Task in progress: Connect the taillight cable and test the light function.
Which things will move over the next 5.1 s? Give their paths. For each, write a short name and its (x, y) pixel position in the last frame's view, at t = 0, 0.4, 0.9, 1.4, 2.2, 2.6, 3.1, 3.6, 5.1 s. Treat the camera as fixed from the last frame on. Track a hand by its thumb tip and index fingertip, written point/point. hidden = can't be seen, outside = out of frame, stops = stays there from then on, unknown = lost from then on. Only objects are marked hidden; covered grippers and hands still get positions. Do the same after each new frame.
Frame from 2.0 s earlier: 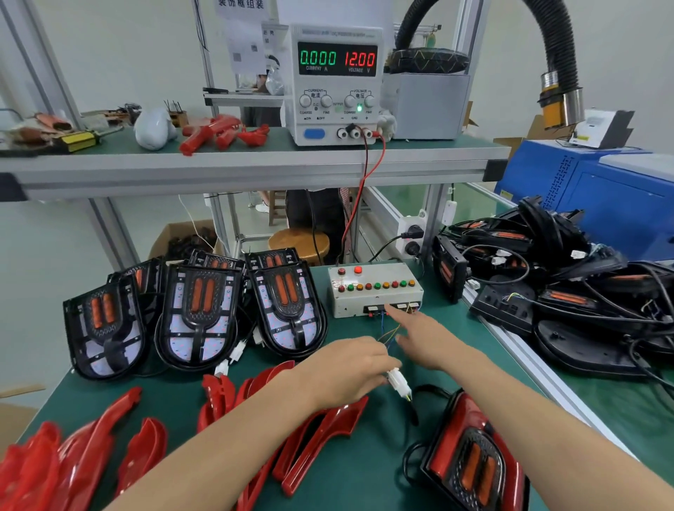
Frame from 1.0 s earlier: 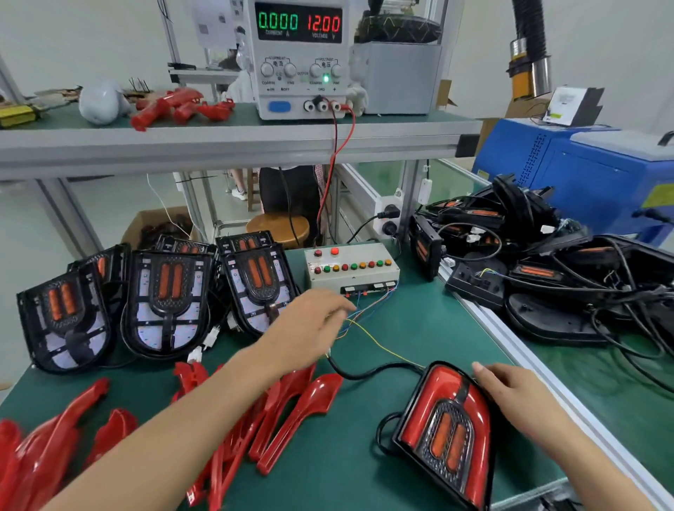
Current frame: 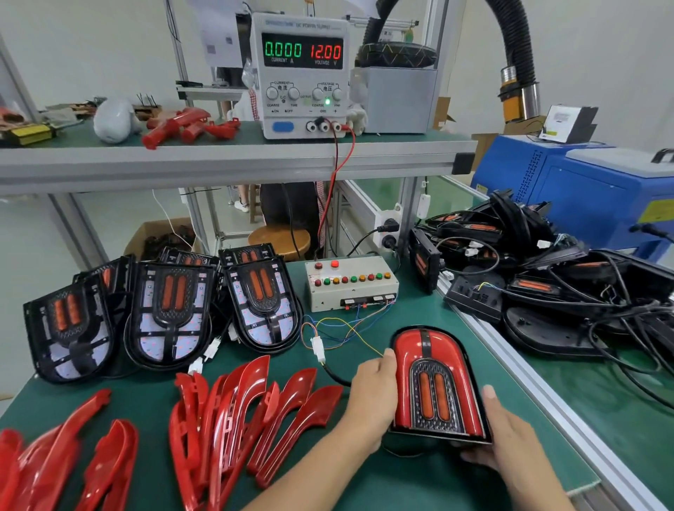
red and black assembled taillight: (434, 385) (414, 371) (419, 370) (424, 364) (425, 363) (428, 363) (427, 362) (428, 362) (433, 357)
left hand: (388, 348)/(402, 380) (369, 334)/(381, 372) (322, 285)/(327, 282) (330, 306)/(328, 280) (327, 309)/(330, 275) (329, 313)/(333, 278) (329, 307)/(332, 280) (332, 303)/(336, 278) (363, 298)/(379, 269)
right hand: (480, 388)/(450, 418) (447, 395)/(418, 405) (449, 405)/(421, 407) (450, 400)/(427, 394) stops

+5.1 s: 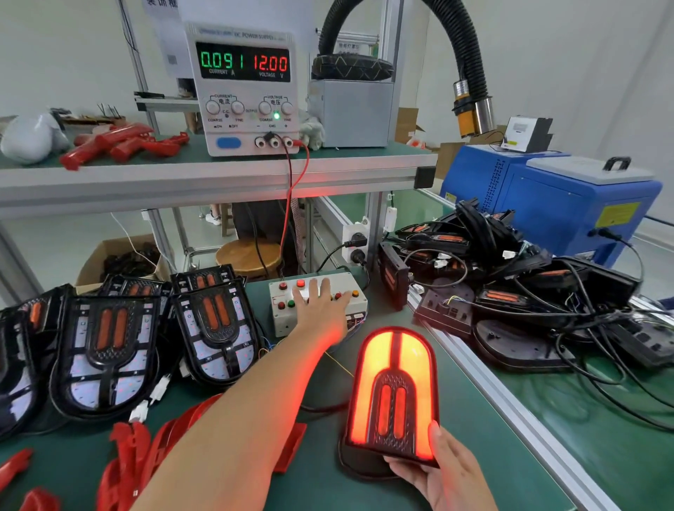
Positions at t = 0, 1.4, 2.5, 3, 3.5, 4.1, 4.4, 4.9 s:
red and black assembled taillight: (394, 396) (381, 485) outside stops
white test connector with coloured wires: (279, 379) (279, 379) (283, 371) (291, 378) (296, 385) (300, 377) stops
left hand: (330, 319)/(346, 287) (282, 312)/(292, 311) (281, 374)/(294, 363) (287, 388)/(288, 372) (295, 383)/(287, 377) (297, 382)/(294, 371) (295, 378)/(296, 367) (299, 376)/(295, 372)
right hand: (422, 427)/(399, 426) (410, 441)/(392, 479) (273, 379)/(299, 401) (289, 383)/(317, 398) (292, 396)/(315, 405) (290, 393)/(312, 396) (297, 385)/(313, 399) (299, 391)/(315, 393)

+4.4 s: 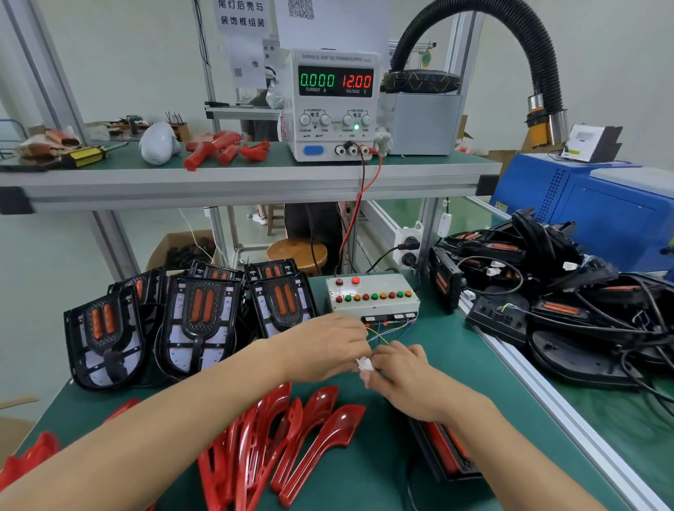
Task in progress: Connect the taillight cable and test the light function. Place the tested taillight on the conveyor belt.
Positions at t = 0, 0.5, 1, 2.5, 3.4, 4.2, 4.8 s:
red and black assembled taillight: (445, 447) (445, 447) (445, 447) (461, 455) outside outside outside
white test connector with coloured wires: (363, 362) (362, 366) (362, 361) (385, 408) stops
left hand: (359, 362)/(359, 353) (364, 360)/(358, 358) (359, 355)/(361, 352) (428, 426)/(415, 454) (611, 439)/(656, 489) outside (496, 506)/outside
right hand: (361, 369)/(374, 384) (364, 373)/(377, 378) (366, 379)/(387, 386) (474, 441)/(489, 471) outside outside outside

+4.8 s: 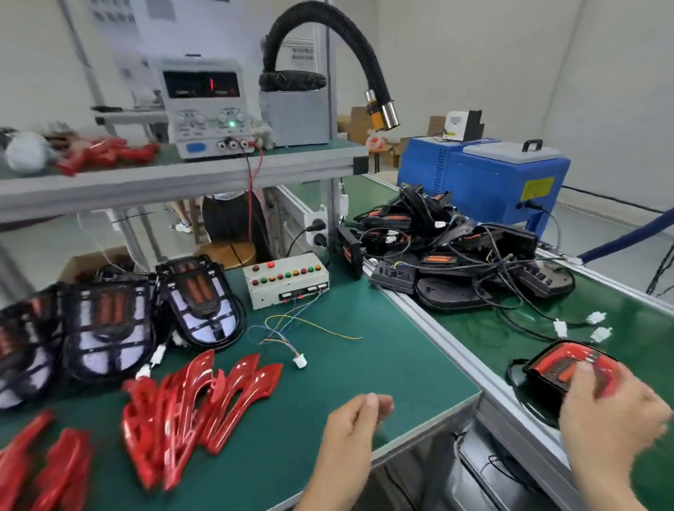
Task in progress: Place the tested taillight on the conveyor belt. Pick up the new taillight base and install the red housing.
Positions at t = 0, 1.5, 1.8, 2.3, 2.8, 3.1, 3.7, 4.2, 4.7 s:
black taillight base with white panels: (200, 302) (200, 305) (196, 287) (295, 323) (313, 405) (312, 408) (313, 407) (305, 412) (305, 412)
curved red housing piece: (247, 398) (247, 398) (247, 398) (247, 398) (247, 398) (240, 401) (240, 365) (280, 335) (296, 378)
left hand: (371, 400)/(394, 409) (181, 332)/(172, 332) (174, 316)/(173, 318) (246, 326)/(249, 326) (277, 384)/(283, 379) (237, 381)/(235, 381) (219, 379)/(215, 374) (284, 341)/(287, 346) (229, 377)/(236, 390)
right hand: (584, 364)/(602, 370) (252, 402)/(249, 403) (254, 399)/(252, 401) (372, 299)/(334, 308) (336, 356)/(330, 384) (340, 359)/(338, 389) (343, 359)/(340, 389) (298, 365)/(296, 364) (315, 375)/(315, 370)

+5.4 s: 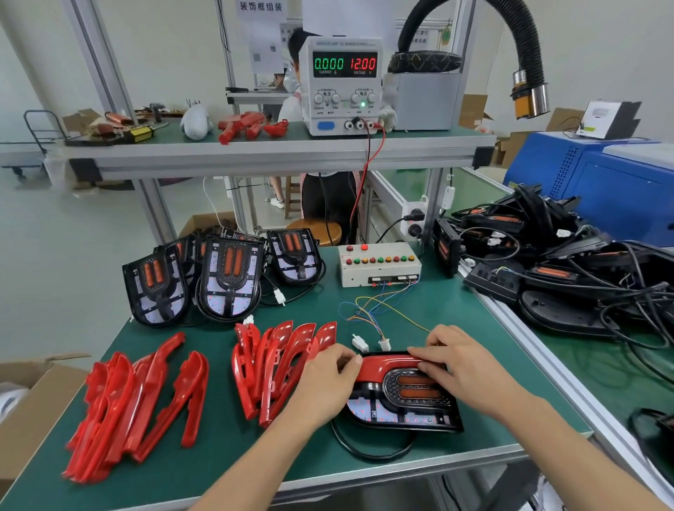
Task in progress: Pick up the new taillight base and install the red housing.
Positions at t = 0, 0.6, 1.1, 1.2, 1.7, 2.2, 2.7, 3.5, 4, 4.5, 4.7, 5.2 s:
black taillight base with white panels: (402, 394) (406, 391) (404, 387) (405, 387) (402, 387) (403, 387) (402, 387) (404, 383) (404, 385) (400, 381) stops
curved red housing piece: (386, 365) (392, 362) (393, 358) (394, 358) (391, 357) (392, 357) (390, 356) (392, 352) (392, 354) (389, 348) stops
left hand: (359, 354)/(360, 356) (367, 357)/(365, 352) (362, 357)/(365, 345) (362, 358)/(366, 344) (375, 362)/(370, 345) (365, 356)/(372, 357) (369, 351)/(368, 358) (370, 357)/(375, 354) (371, 362)/(373, 356) (358, 348)/(374, 352) (359, 351)/(374, 354) (362, 345)/(374, 347)
right hand: (420, 365)/(407, 350) (434, 358)/(431, 344) (436, 355)/(430, 334) (435, 354)/(432, 333) (432, 354)/(426, 335) (428, 351)/(423, 342) (422, 350)/(422, 349) (418, 346)/(421, 346) (416, 348)/(420, 346) (419, 348)/(421, 347) (419, 347)/(421, 347) (400, 337)/(399, 332)

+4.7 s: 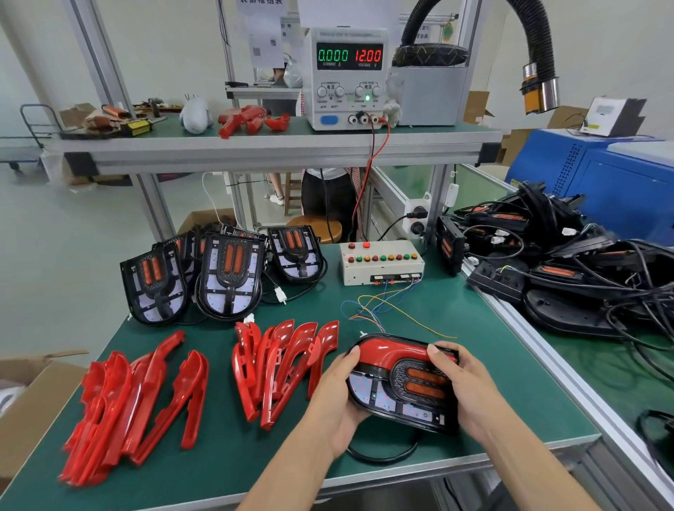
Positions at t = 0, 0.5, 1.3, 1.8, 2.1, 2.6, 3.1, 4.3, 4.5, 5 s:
black taillight base with white panels: (404, 384) (404, 381) (406, 379) (401, 372) (402, 373) (397, 371) (391, 386) (402, 379) stops
curved red housing piece: (174, 401) (174, 401) (174, 401) (174, 401) (174, 401) (174, 401) (159, 413) (377, 372) (373, 371) (376, 391)
left hand: (363, 351)/(377, 354) (365, 346)/(378, 348) (366, 339)/(381, 339) (363, 342)/(370, 339) (372, 345)/(362, 342) (345, 326)/(355, 345) (190, 361)/(186, 366) (354, 355)/(361, 369) (352, 358)/(359, 371) (342, 362)/(338, 369)
right hand: (425, 348)/(425, 347) (405, 338)/(404, 333) (367, 335)/(372, 342) (416, 319)/(410, 310) (442, 348)/(432, 350) (442, 355)/(432, 359) (442, 365)/(437, 365) (445, 367)/(445, 363) (401, 405)/(408, 403) (406, 426)/(412, 415)

